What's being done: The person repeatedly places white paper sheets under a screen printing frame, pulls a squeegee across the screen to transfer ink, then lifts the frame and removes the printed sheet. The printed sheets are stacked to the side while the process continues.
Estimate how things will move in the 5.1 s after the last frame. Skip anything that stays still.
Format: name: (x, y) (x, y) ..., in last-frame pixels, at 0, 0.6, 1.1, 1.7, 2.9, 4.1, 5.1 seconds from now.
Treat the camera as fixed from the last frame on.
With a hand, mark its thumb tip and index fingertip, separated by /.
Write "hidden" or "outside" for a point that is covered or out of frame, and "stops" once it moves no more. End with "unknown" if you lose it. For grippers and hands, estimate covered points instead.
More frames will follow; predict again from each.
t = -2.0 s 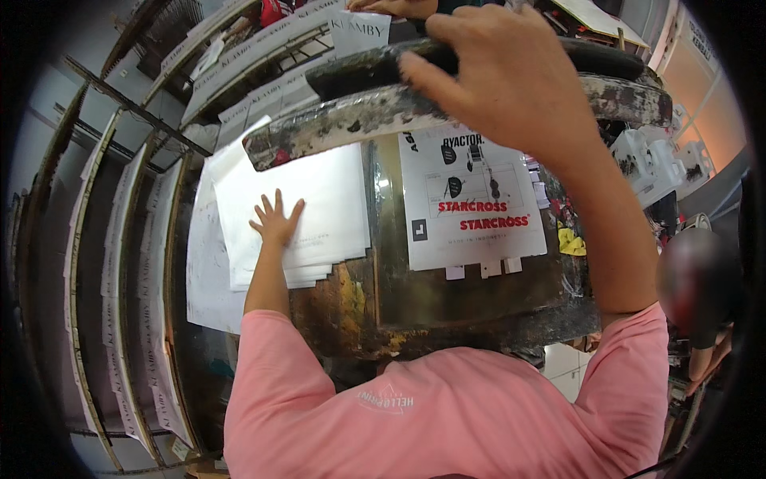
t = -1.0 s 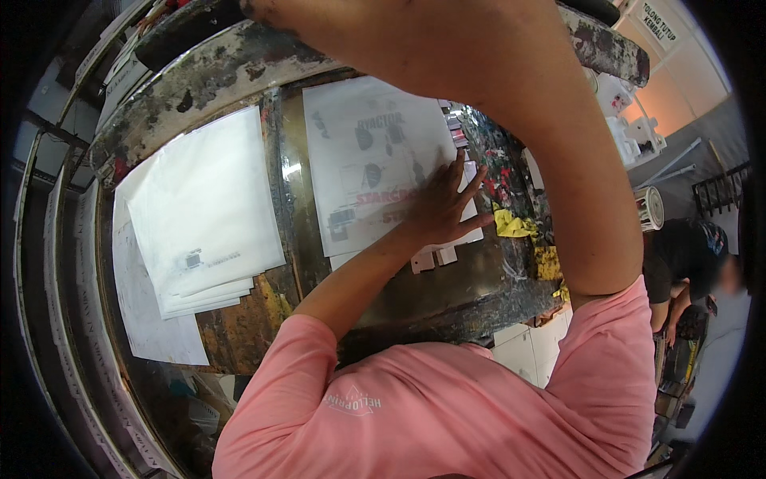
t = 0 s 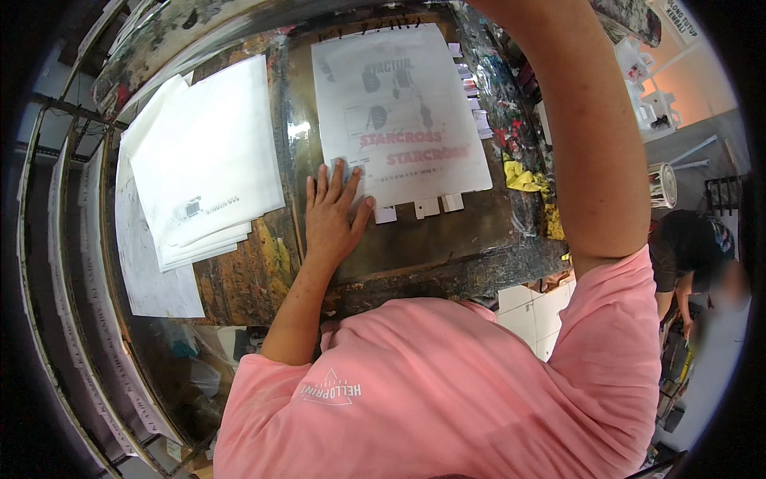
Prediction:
ink-stained screen printing frame: (275, 14) (377, 73) (389, 110) (386, 115) (387, 109) outside outside
long black squeegee: hidden (421, 91) (396, 57) (380, 36) (422, 186) outside outside
translucent white sheet: (401, 120) (387, 184) hidden hidden hidden (350, 111) (55, 186)
translucent white sheet: (209, 150) (209, 150) (209, 150) (209, 150) (209, 150) (209, 150) (267, 138)
left hand: (369, 201)/(356, 170) (263, 187)/(226, 137) (346, 259)/(284, 215) (347, 271)/(284, 217) (324, 235)/(275, 200) (247, 105)/(247, 111) (338, 164)/(334, 128)
right hand: outside (362, 103)/(384, 9) (383, 65)/(373, 52) (368, 44)/(358, 31) (393, 209)/(401, 187) outside outside

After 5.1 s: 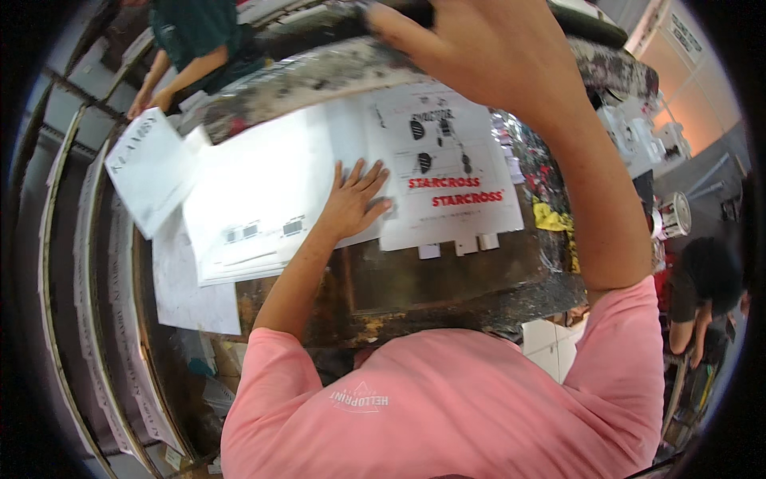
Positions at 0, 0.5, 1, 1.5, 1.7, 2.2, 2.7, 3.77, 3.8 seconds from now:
ink-stained screen printing frame: (401, 66) (439, 43) (413, 60) (391, 76) (437, 123) (437, 158) (435, 162) (419, 85) (413, 73)
long black squeegee: (443, 14) hidden hidden hidden (470, 86) (459, 244) (427, 97) (452, 36) (447, 23)
translucent white sheet: (321, 174) (447, 164) (443, 166) (439, 169) (445, 178) stops
left hand: (386, 204)/(383, 170) (507, 202)/(500, 166) (410, 230)/(399, 202) (399, 222)/(376, 189) (323, 206)/(276, 168) (383, 290)/(339, 248) (384, 302)/(339, 254) (292, 159)/(257, 137) (312, 140)/(290, 126)
right hand: outside/(437, 18) outside/(483, 32) unknown

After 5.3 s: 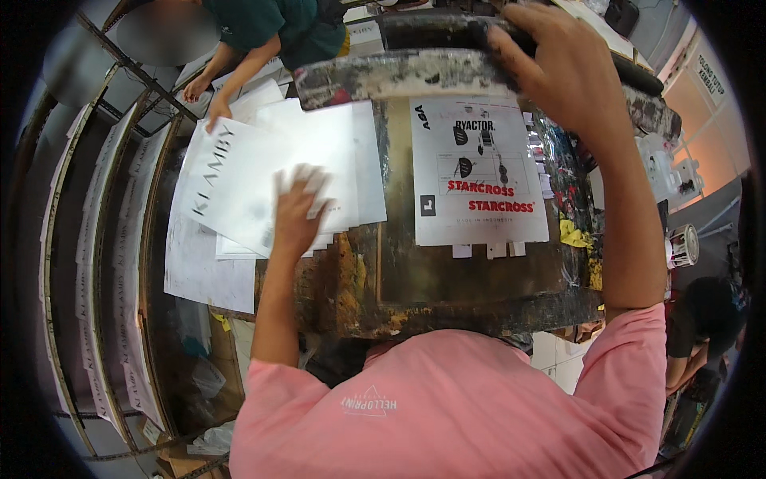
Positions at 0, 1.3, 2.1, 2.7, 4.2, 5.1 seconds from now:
ink-stained screen printing frame: (485, 74) hidden (480, 162) (471, 166) (487, 130) (491, 20)
long black squeegee: (527, 38) hidden (505, 200) (471, 98) (525, 113) outside
translucent white sheet: (341, 162) (485, 170) hidden hidden (487, 201) (420, 159)
left hand: (315, 198)/(309, 173) (437, 230)/(428, 202) (405, 274)/(366, 229) (410, 297)/(368, 244) (342, 166)/(309, 130) (323, 121)/(319, 127)

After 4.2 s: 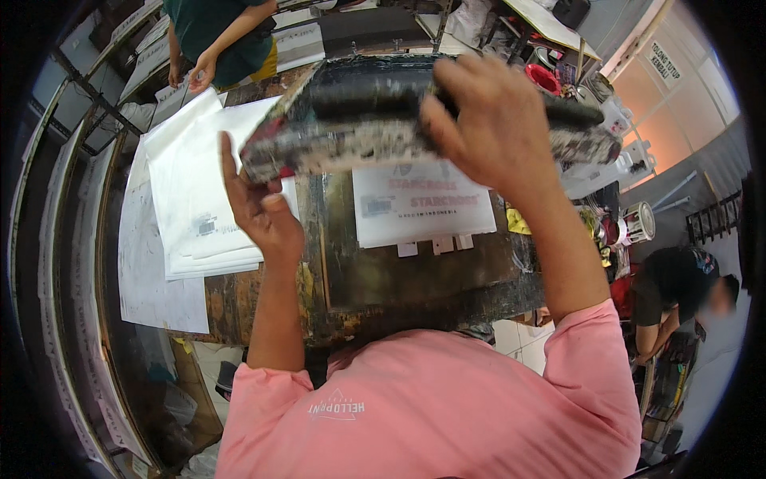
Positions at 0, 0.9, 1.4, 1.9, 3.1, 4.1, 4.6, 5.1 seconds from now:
ink-stained screen printing frame: (419, 126) (421, 15) (387, 48) (428, 13) (398, 43) (443, 70) (448, 48) (444, 62)
long black squeegee: (457, 105) outside (412, 10) outside hidden (469, 31) (462, 5) (463, 20)
translucent white sheet: (423, 198) (360, 160) (251, 188) (251, 188) (251, 188) hidden hidden hidden
translucent white sheet: (215, 186) (215, 186) (215, 186) (215, 186) (250, 176) (294, 190) (415, 169) (429, 164)
left hand: (275, 175)/(243, 141) (263, 129)/(259, 136) (198, 260)/(136, 250) (123, 293)/(114, 301) (258, 199)/(263, 189) (341, 201)/(338, 186) (461, 223)/(463, 197) (401, 237)/(398, 210)
right hand: (420, 106)/(450, 94) outside (348, 7)/(391, 7) outside outside (400, 27)/(440, 22) outside/(460, 16) unknown

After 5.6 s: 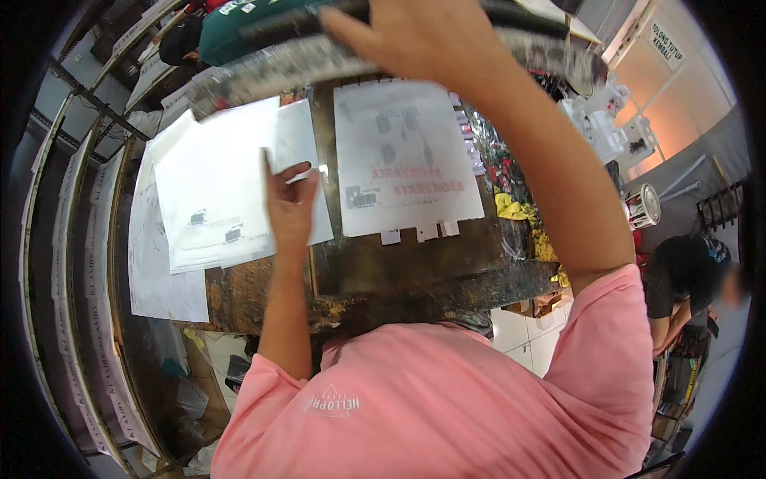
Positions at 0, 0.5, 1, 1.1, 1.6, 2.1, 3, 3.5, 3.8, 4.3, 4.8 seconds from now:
ink-stained screen printing frame: (395, 57) (405, 148) (402, 152) (402, 149) (403, 136) (375, 103) (359, 18) (370, 60) (376, 27) (415, 21) hidden
long black squeegee: (413, 14) (429, 230) (402, 107) (399, 89) (432, 208) (431, 94) outside (425, 10) outside outside hidden
translucent white sheet: (405, 158) (405, 158) (405, 158) (405, 158) (405, 158) (405, 158) (357, 160) (220, 178) (220, 178) hidden hidden
translucent white sheet: (263, 180) (263, 180) (263, 180) (263, 180) (263, 180) (263, 180) (263, 180) (263, 180) (289, 173) (408, 158) (409, 157)
left hand: (319, 179)/(280, 152) (355, 271)/(310, 233) (354, 287)/(307, 242) (354, 285)/(305, 238) (353, 264)/(303, 225) (289, 172)/(233, 142) (263, 127)/(261, 133) (215, 207)/(186, 201) (340, 201)/(332, 170) (466, 196)/(458, 158) (387, 221)/(375, 192)
right hand: (339, 20)/(391, 7) (413, 242)/(415, 220) (386, 117)/(389, 105) (382, 99)/(388, 89) (410, 217)/(416, 200) (408, 109)/(433, 81) outside (384, 4)/outside outside outside unknown

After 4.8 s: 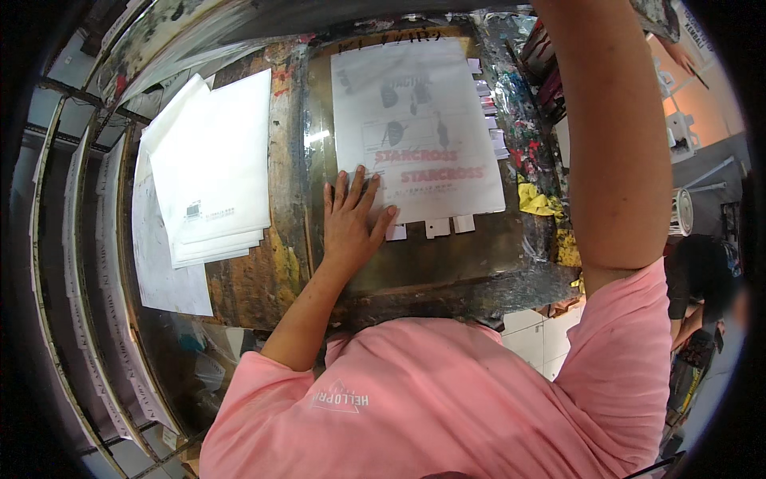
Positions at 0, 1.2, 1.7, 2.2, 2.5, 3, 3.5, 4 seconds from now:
ink-stained screen printing frame: hidden (412, 128) (412, 140) (413, 123) (419, 119) (370, 85) outside (325, 5)
long black squeegee: hidden (407, 51) (397, 60) (437, 226) (437, 217) (412, 82) outside outside
translucent white sheet: (414, 134) hidden hidden hidden hidden (369, 206) (408, 136) (310, 158)
left hand: (389, 209)/(375, 176) (356, 275)/(310, 238) (352, 285)/(309, 248) (357, 267)/(315, 240) (346, 254)/(301, 224) (267, 188)/(211, 153) (333, 62)/(324, 61) (214, 175)/(218, 181)

